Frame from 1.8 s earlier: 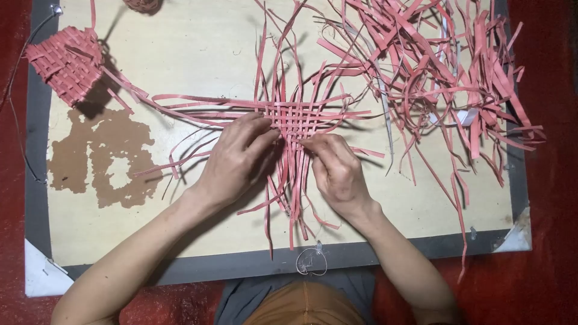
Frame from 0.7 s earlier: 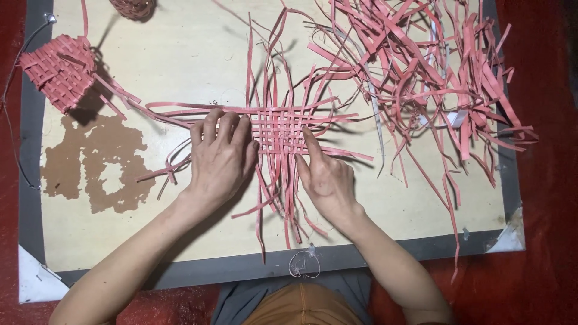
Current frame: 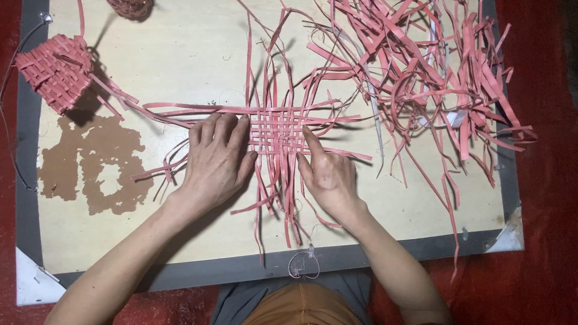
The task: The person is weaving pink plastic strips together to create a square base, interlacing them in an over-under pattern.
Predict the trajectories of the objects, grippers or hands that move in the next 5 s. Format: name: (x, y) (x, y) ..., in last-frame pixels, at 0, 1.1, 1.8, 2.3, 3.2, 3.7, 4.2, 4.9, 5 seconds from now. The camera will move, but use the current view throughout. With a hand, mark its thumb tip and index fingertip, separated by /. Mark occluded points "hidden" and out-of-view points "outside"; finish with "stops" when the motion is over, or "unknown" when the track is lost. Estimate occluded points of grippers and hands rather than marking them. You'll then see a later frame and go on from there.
left hand: (254, 154)/(247, 118) (252, 156)/(244, 120) (253, 156)/(245, 121) (255, 155)/(247, 120) (254, 155)/(247, 119) (255, 154)/(247, 120) (245, 143)/(248, 122) (263, 142)/(254, 109) (263, 142)/(255, 107)
right hand: (300, 159)/(304, 131) (293, 152)/(301, 118) (291, 153)/(295, 118) (291, 153)/(295, 116) (294, 151)/(304, 118) (293, 152)/(298, 118) (307, 148)/(297, 134) (300, 148)/(296, 119) (299, 147)/(296, 118)

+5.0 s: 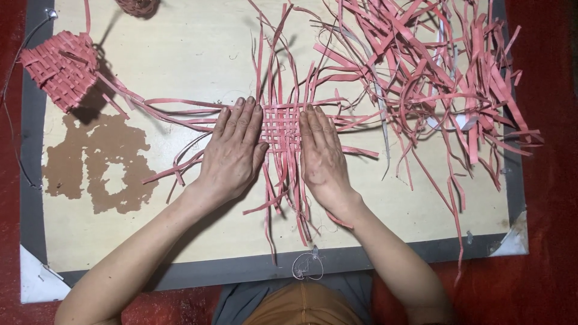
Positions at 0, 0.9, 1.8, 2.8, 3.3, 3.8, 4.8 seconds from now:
left hand: (268, 144)/(260, 108) (257, 145)/(260, 123) (267, 138)/(265, 113) (270, 142)/(269, 112) (270, 141)/(273, 115) (270, 141)/(274, 114) (258, 136)/(265, 106)
right hand: (304, 149)/(301, 120) (291, 155)/(292, 119) (292, 154)/(288, 121) (289, 156)/(271, 132) (289, 156)/(272, 136) (289, 156)/(272, 136) (285, 158)/(262, 135)

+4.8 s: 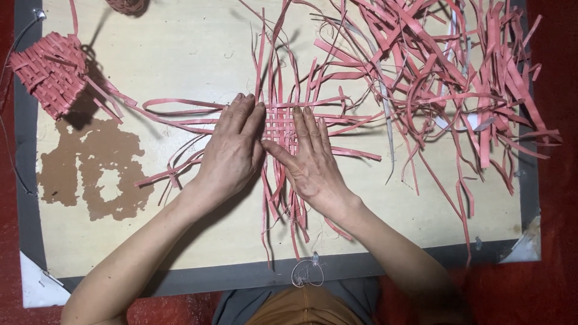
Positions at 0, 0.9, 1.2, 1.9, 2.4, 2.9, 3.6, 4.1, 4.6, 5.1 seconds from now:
right hand: (286, 161)/(260, 139) (287, 161)/(261, 139) (289, 159)/(267, 126) (291, 157)/(278, 115) (290, 156)/(276, 117) (290, 158)/(264, 135) (289, 158)/(268, 125) stops

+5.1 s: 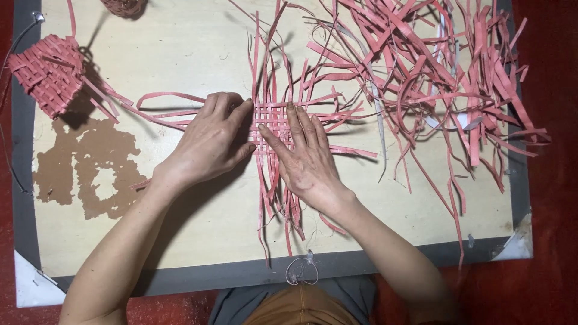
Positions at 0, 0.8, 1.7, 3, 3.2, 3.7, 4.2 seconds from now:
left hand: (248, 146)/(250, 105) (278, 129)/(283, 113) (285, 129)/(305, 109) (234, 167)/(245, 145) (261, 151)/(268, 117) (293, 147)/(295, 113) (290, 146)/(296, 116)
right hand: (282, 158)/(259, 126) (306, 144)/(298, 129) (293, 168)/(293, 150) (305, 168)/(305, 137) (299, 158)/(306, 123) (296, 153)/(302, 116) (295, 154)/(297, 116)

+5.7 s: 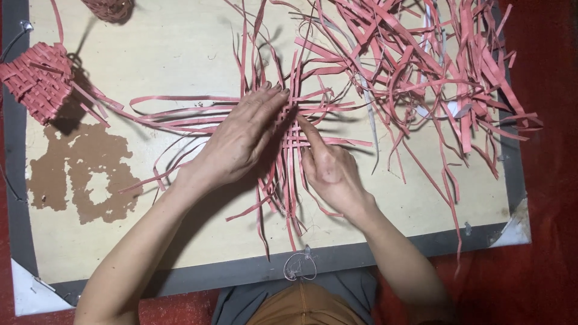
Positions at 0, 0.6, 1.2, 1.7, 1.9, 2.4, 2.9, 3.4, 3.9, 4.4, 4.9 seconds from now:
pink woven square base: (274, 122) (277, 121) (277, 121) (277, 121) (277, 121) (277, 128) (246, 135) (248, 135) (245, 131) stops
left hand: (272, 129)/(289, 93) (184, 174)/(203, 158) (162, 173)/(179, 161) (151, 170)/(164, 156) (149, 206)/(159, 194) (252, 157)/(263, 141) (231, 184)/(238, 164) (201, 159)/(209, 136) (206, 130)/(213, 101) (214, 125)/(216, 104) (216, 121)/(216, 116)
right hand: (306, 155)/(297, 119) (428, 145)/(418, 129) (412, 94)/(408, 92) (460, 75)/(450, 70) (376, 138)/(368, 147) (314, 155)/(315, 147) (276, 177)/(273, 167) (307, 227)/(301, 230) (250, 136)/(253, 106) (252, 136)/(246, 107) (260, 126)/(255, 114)

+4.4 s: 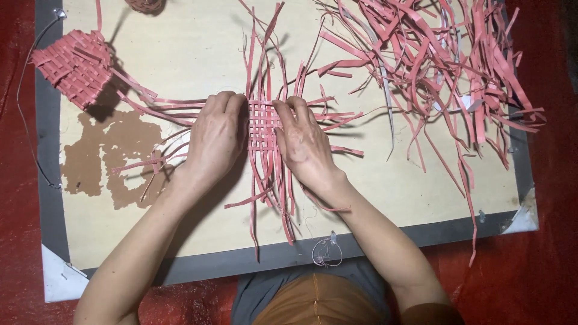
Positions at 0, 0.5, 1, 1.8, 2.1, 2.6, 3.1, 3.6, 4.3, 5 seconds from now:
left hand: (240, 122)/(243, 101) (244, 119)/(244, 114) (243, 120)/(245, 115) (247, 124)/(245, 101) (246, 122)/(245, 101) (247, 124)/(244, 104) (232, 112)/(235, 97) (229, 101)/(232, 101) (234, 100)/(238, 101) (247, 120)/(246, 104)
right hand: (281, 132)/(275, 105) (288, 123)/(283, 112) (292, 121)/(285, 114) (289, 126)/(284, 104) (287, 127)/(285, 103) (288, 126)/(287, 111) (289, 126)/(286, 106) (284, 146)/(268, 124) (289, 150)/(266, 123) (288, 150)/(266, 122)

